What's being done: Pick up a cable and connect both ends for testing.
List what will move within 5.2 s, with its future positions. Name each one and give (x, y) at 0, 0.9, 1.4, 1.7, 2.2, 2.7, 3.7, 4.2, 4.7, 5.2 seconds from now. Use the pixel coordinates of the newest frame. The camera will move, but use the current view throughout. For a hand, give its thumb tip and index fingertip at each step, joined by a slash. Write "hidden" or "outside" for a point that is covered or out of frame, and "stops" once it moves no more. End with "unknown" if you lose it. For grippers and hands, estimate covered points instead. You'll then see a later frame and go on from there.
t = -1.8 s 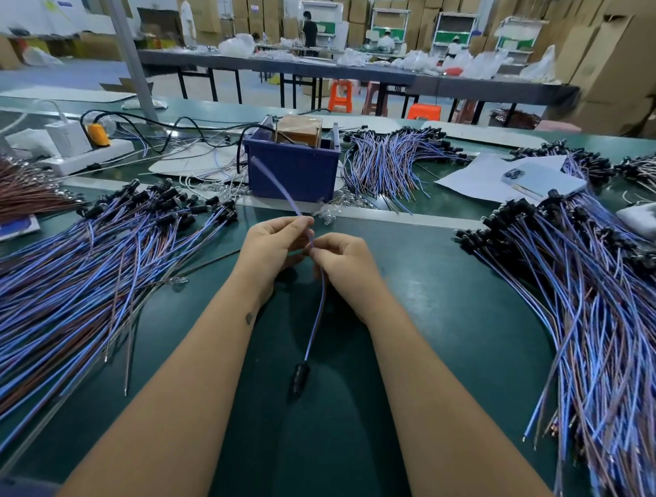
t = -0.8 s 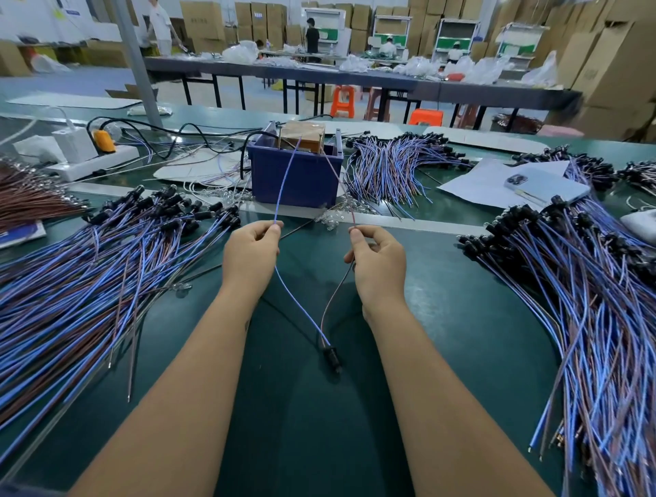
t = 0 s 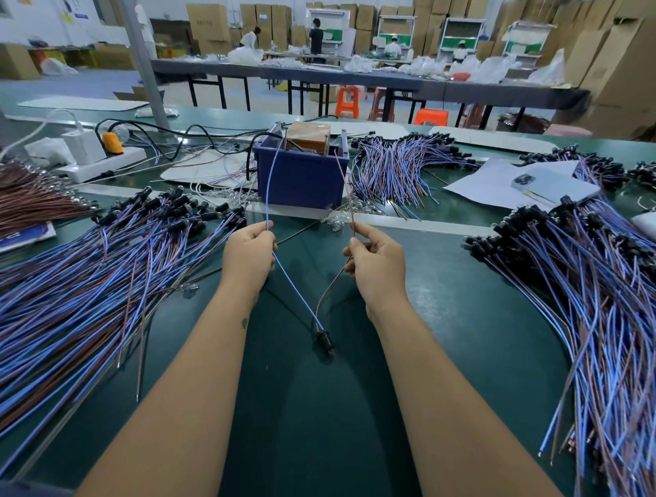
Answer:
blue and brown cable with black bulb socket: (311, 261) (307, 264) (308, 264) (308, 264) (318, 267) (292, 233) (635, 305) hidden hidden hidden
left hand: (265, 241)/(275, 220) (265, 242)/(271, 235) (266, 244)/(272, 235) (266, 244)/(273, 234) (312, 238)/(327, 244) (290, 228)/(284, 228) (535, 354)/(578, 356) (334, 272)/(352, 274) (231, 245)/(226, 232) (227, 217)/(226, 212)
right hand: (356, 239)/(350, 219) (350, 241)/(345, 219) (350, 241)/(343, 221) (350, 241)/(344, 221) (319, 253)/(320, 244) (307, 247)/(300, 230) (615, 271)/(626, 258) (354, 251)/(360, 232) (316, 255)/(316, 252) (321, 251)/(310, 251)

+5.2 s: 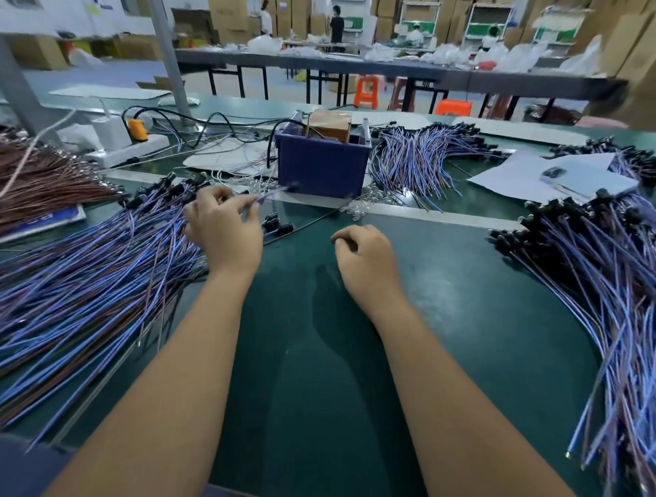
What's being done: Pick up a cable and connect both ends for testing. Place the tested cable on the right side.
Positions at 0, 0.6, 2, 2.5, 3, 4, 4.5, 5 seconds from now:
blue and brown cable with black bulb socket: (203, 227) (369, 250) (336, 251) (337, 249) (336, 246) (334, 246) (335, 246) (325, 249)
left hand: (250, 203)/(249, 198) (350, 255)/(382, 252) (297, 218)/(302, 206) (304, 220)/(312, 211) (310, 219)/(317, 210) (308, 217)/(314, 206) (309, 217)/(314, 206) (323, 213)/(334, 215)
right hand: (343, 239)/(331, 239) (362, 224)/(351, 222) (370, 231)/(365, 216) (372, 221)/(364, 217) (364, 220)/(356, 215) (361, 220)/(353, 215) (362, 221)/(354, 215) (327, 234)/(321, 227)

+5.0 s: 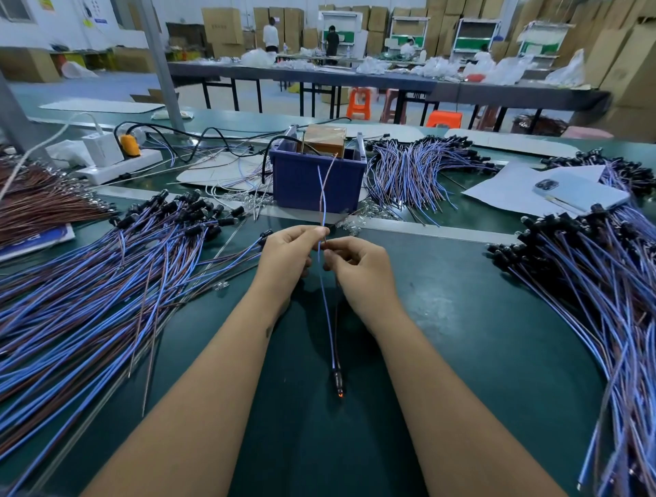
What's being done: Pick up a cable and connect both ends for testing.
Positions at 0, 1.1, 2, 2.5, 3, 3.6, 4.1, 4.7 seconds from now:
blue and brown cable with black bulb socket: (321, 268) (444, 281) hidden hidden hidden hidden hidden hidden
blue and brown cable with black bulb socket: hidden hidden hidden (193, 285) (268, 246) (367, 256) (316, 284) (333, 275)
left hand: (319, 231)/(330, 234) (419, 314)/(421, 315) (347, 285)/(357, 280) (255, 252)/(260, 245) (327, 222)/(341, 221) (346, 235)/(347, 274) (309, 235)/(329, 238) (316, 237)/(325, 226)
right hand: (323, 253)/(317, 246) (462, 236)/(439, 253) (371, 274)/(378, 251) (342, 270)/(344, 262) (335, 249)/(317, 256) (361, 240)/(359, 233) (317, 282)/(312, 278) (333, 254)/(328, 260)

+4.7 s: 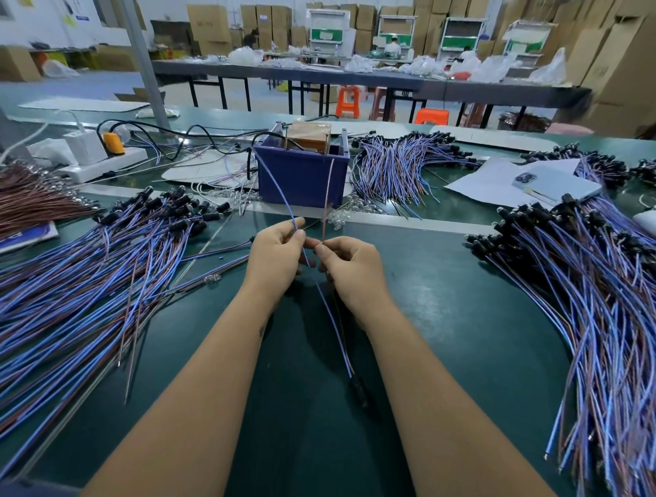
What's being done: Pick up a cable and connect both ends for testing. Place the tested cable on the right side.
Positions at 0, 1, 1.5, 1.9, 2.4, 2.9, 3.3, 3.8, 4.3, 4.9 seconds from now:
left hand: (299, 230)/(307, 219) (283, 229)/(287, 214) (277, 239)/(289, 217) (275, 242)/(292, 228) (271, 235)/(286, 235) (270, 232)/(287, 223) (270, 230)/(286, 219) (268, 231)/(283, 215) (268, 231)/(279, 212) (314, 224)/(321, 229)
right hand: (316, 246)/(310, 252) (345, 232)/(339, 219) (348, 236)/(342, 217) (349, 238)/(343, 220) (348, 238)/(345, 217) (346, 237)/(343, 215) (347, 236)/(343, 215) (345, 238)/(341, 217) (346, 237)/(341, 215) (322, 239)/(314, 228)

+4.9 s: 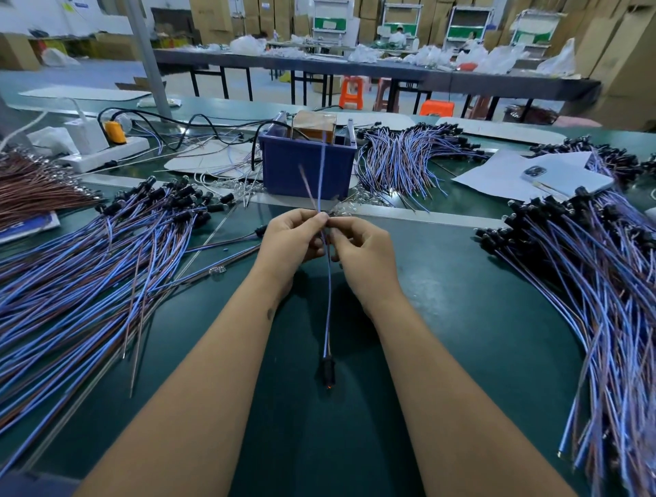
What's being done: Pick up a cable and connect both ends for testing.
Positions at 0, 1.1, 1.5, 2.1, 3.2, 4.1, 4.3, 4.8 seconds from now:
blue and brown cable with black bulb socket: (327, 251) (611, 264) hidden hidden hidden hidden hidden hidden
blue and brown cable with black bulb socket: (170, 256) (170, 256) (168, 258) (166, 261) (345, 236) (362, 240) (356, 242) (341, 241)
left hand: (322, 215)/(328, 221) (549, 326)/(592, 327) (485, 307)/(510, 307) (247, 239)/(238, 228) (347, 220)/(345, 266) (351, 250)/(357, 255) (359, 260)/(364, 261) (344, 245)/(349, 244)
right hand: (330, 232)/(322, 219) (588, 222)/(574, 238) (559, 254)/(573, 225) (302, 253)/(306, 241) (354, 213)/(331, 221) (363, 221)/(349, 207) (354, 218)/(345, 203) (337, 229)/(333, 227)

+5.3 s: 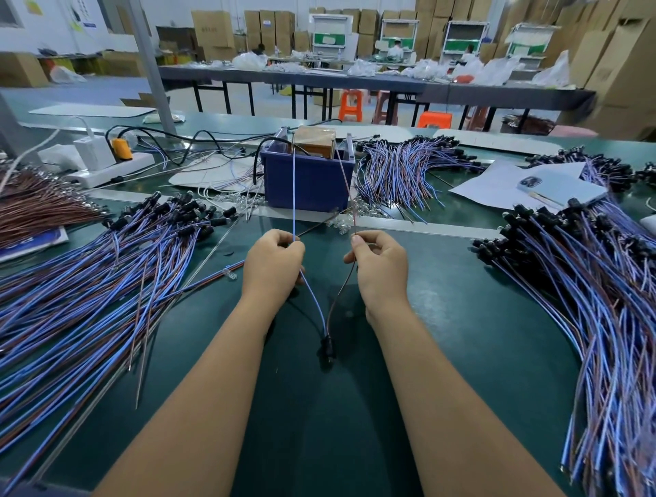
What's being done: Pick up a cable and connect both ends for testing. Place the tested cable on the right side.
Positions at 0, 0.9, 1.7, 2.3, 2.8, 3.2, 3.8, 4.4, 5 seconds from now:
blue and brown cable with black bulb socket: (326, 261) (323, 261) (323, 261) (329, 258) (304, 246) (313, 249) (560, 290) hidden hidden
left hand: (292, 245)/(300, 243) (285, 243)/(286, 241) (283, 245)/(284, 241) (319, 240)/(333, 249) (296, 230)/(295, 240) (332, 250)/(322, 252) (539, 330)/(579, 332) (410, 294)/(431, 292) (272, 255)/(277, 245)
right hand: (356, 235)/(352, 236) (359, 239)/(353, 242) (364, 241)/(356, 244) (327, 243)/(330, 242) (295, 268)/(297, 241) (369, 232)/(354, 235) (534, 218)/(519, 237) (459, 251)/(468, 224) (340, 259)/(334, 256)

